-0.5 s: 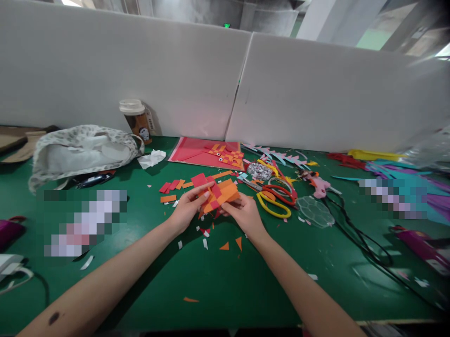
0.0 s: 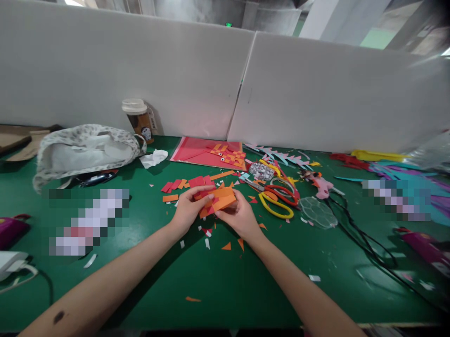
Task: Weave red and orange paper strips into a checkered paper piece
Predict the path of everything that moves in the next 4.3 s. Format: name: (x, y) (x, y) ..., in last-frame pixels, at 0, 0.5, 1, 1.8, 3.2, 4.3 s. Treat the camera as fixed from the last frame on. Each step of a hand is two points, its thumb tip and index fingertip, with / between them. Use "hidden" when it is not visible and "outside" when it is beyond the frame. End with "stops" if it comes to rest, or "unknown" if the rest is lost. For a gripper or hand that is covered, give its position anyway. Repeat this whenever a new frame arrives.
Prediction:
red and orange woven paper piece: (214, 198) (215, 198) (231, 191) (219, 213) (218, 210) (214, 203)
left hand: (214, 196)/(213, 188) (216, 198)/(205, 172) (196, 180)/(211, 185) (211, 195)/(219, 191) (217, 202)/(225, 195) (213, 196)/(219, 188)
right hand: (216, 212)/(223, 191) (223, 200)/(222, 195) (240, 196)/(236, 193) (235, 212)/(237, 220) (230, 198)/(229, 195) (231, 197)/(237, 193)

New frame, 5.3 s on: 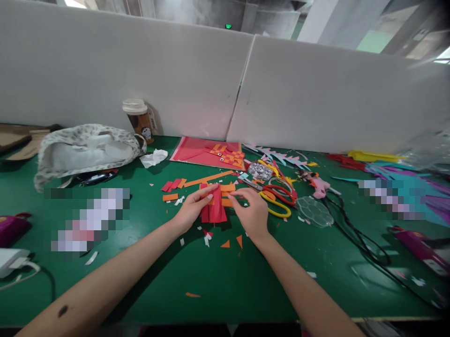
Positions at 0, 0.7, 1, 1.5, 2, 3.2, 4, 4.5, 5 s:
left hand: (213, 195)/(218, 186) (214, 197)/(219, 186) (215, 197)/(221, 186) (216, 198)/(222, 189) (215, 198)/(222, 188) (218, 200)/(224, 189) (221, 203)/(223, 190) stops
right hand: (233, 195)/(231, 196) (227, 202)/(219, 195) (229, 199)/(222, 198) (226, 198)/(229, 195) (227, 197)/(230, 194) (227, 198)/(229, 197) (227, 199)/(230, 195) (227, 198)/(224, 198) (224, 200)/(225, 198)

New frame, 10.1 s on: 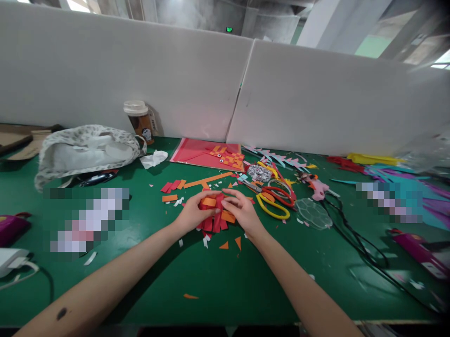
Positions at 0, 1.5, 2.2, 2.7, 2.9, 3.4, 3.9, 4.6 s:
red and orange woven paper piece: (215, 208) (216, 207) (217, 206) (214, 201) (214, 196) stops
left hand: (219, 210)/(221, 194) (218, 207)/(220, 192) (220, 206)/(220, 192) (212, 197)/(215, 191) (209, 193)/(212, 186) (208, 192)/(213, 182) (212, 197)/(215, 180) (215, 200)/(211, 175)
right hand: (223, 202)/(222, 191) (226, 199)/(231, 194) (224, 201)/(230, 190) (220, 203)/(229, 190) (219, 204)/(228, 190) (219, 204)/(229, 189) (221, 202)/(230, 187) (222, 202)/(232, 185)

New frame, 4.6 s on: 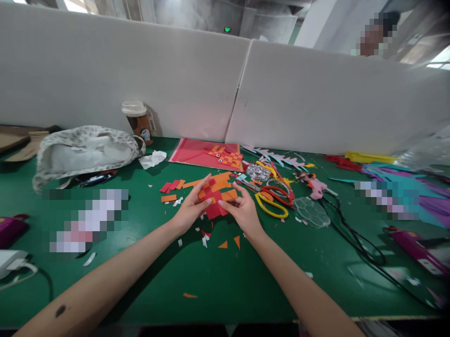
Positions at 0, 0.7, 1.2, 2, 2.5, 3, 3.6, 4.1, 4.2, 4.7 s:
left hand: (214, 199)/(209, 175) (213, 200)/(216, 185) (214, 198)/(207, 174) (206, 190)/(210, 187) (208, 191)/(208, 187) (207, 192)/(208, 187) (208, 193)/(209, 188) (215, 199)/(209, 189) (218, 204)/(210, 189) (216, 204)/(209, 189)
right hand: (221, 201)/(231, 184) (225, 195)/(230, 187) (227, 196)/(230, 196) (226, 197)/(230, 197) (222, 201)/(225, 202) (222, 203)/(224, 200) (225, 201)/(227, 195) stops

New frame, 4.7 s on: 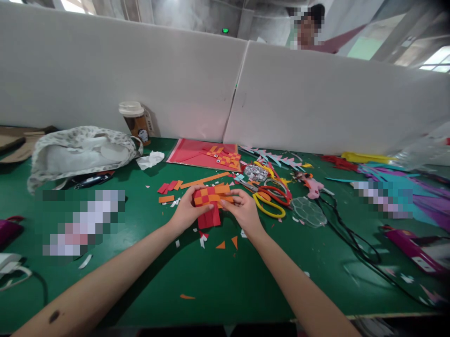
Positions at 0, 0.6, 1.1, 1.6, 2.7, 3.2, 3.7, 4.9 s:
red and orange woven paper piece: (211, 201) (213, 208) (212, 206) (212, 206) (217, 222) (218, 207) (213, 206) (212, 199)
left hand: (214, 205)/(207, 190) (216, 211)/(213, 195) (216, 209)/(212, 193) (216, 209)/(208, 187) (214, 203)/(213, 203) (216, 207)/(206, 184) (217, 212)/(212, 192) (215, 205)/(206, 189)
right hand: (222, 200)/(227, 195) (221, 202)/(224, 189) (230, 192)/(227, 193) (224, 199)/(226, 192) (220, 202)/(221, 201) (227, 194)/(228, 193) (224, 196)/(226, 192) (224, 199)/(232, 188)

